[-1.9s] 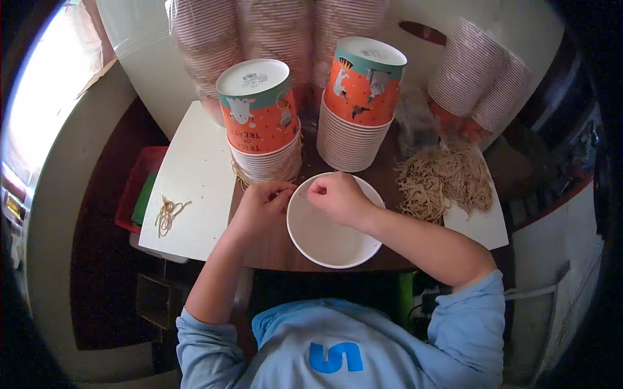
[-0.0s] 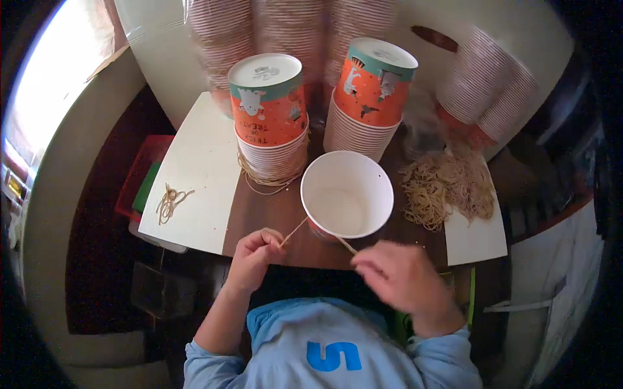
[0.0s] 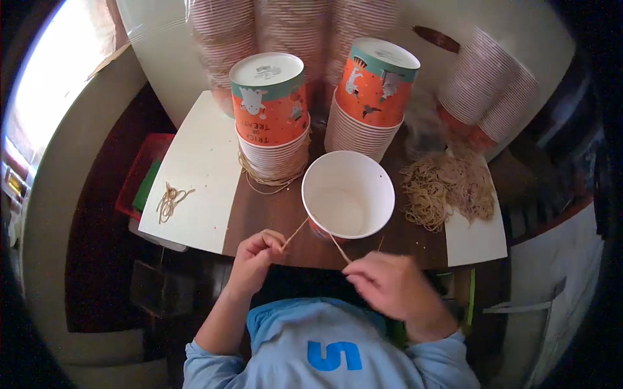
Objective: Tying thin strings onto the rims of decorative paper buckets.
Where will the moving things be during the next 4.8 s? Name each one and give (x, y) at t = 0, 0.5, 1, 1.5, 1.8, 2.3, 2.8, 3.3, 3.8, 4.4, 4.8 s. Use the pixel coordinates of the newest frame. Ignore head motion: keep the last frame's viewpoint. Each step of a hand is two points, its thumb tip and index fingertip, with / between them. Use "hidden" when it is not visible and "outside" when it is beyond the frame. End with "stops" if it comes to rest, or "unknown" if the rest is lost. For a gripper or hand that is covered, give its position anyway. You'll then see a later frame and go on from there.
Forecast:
orange paper bucket with white interior: (348, 196) (349, 196) (349, 196) (349, 196) (349, 196) (348, 196) (332, 188) (308, 183) stops
thin tan string: (296, 230) (308, 239) (311, 246) (316, 249) (311, 247) (306, 233) (294, 225) (295, 230) (293, 234) (292, 236) (297, 234)
left hand: (279, 251)/(280, 252) (294, 261)/(294, 254) (298, 256)/(311, 226) (305, 258)/(321, 233) (298, 255)/(316, 235) (296, 251)/(299, 238) (290, 241)/(293, 236) (281, 245)/(289, 248) (285, 245)/(285, 242) (287, 243)/(286, 242) (289, 249)/(282, 243)
right hand: (349, 272)/(347, 263) (308, 261)/(306, 262) (306, 267)/(301, 271) (306, 273)/(304, 273) (310, 274)/(311, 272) (320, 252)/(323, 247) (303, 239)/(303, 232) (297, 243)/(287, 239) (305, 238)/(294, 237) stops

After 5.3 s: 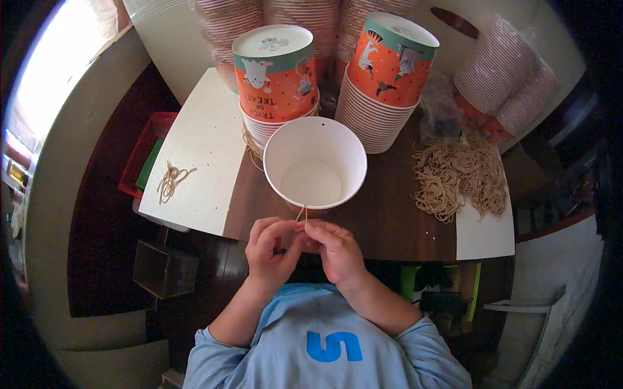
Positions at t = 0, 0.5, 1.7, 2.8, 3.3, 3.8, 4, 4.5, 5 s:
left hand: (297, 235)/(291, 226) (294, 237)/(290, 230) (289, 230)/(287, 228) (284, 225)/(287, 221) (286, 223)/(289, 220) (288, 225)/(290, 219) (295, 226)/(295, 214) (285, 225)/(287, 221) (296, 228)/(296, 225)
right hand: (311, 225)/(300, 223) (311, 227)/(300, 225) (311, 223)/(303, 221) (307, 230)/(304, 220) (308, 228)/(306, 219) (307, 227)/(306, 221) (306, 229)/(305, 222) (312, 225)/(313, 221) (310, 228)/(310, 223)

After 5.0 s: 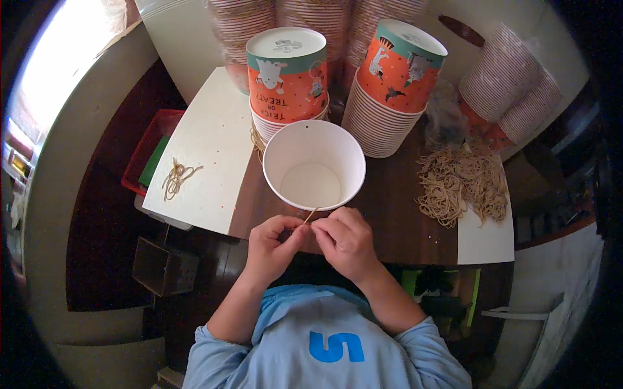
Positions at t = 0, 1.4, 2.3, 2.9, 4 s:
orange paper bucket with white interior: (313, 167) (316, 167) (364, 180) (357, 181) (357, 181)
thin tan string: (309, 218) (329, 274) (380, 239) (348, 250) (329, 235)
left hand: (303, 229)/(303, 225) (314, 334)/(325, 331) (325, 300)/(332, 295) (301, 268)/(313, 280) (323, 236)/(332, 246)
right hand: (318, 228)/(318, 224) (330, 217)/(329, 210) (340, 307)/(328, 253) (374, 244)/(376, 242) (338, 242)/(338, 235)

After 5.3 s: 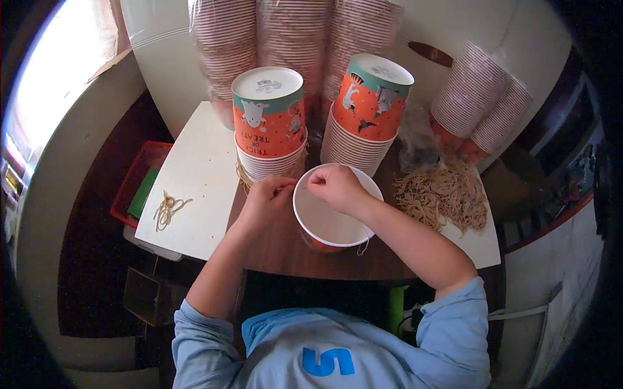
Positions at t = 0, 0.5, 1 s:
orange paper bucket with white interior: (337, 209) (337, 209) (349, 234)
thin tan string: (363, 247) (362, 246) (386, 209)
left hand: (289, 187)/(292, 182) (294, 190)/(299, 184) (301, 260)/(303, 259)
right hand: (312, 185)/(314, 188) (309, 186)/(311, 189) (322, 261)/(324, 237)

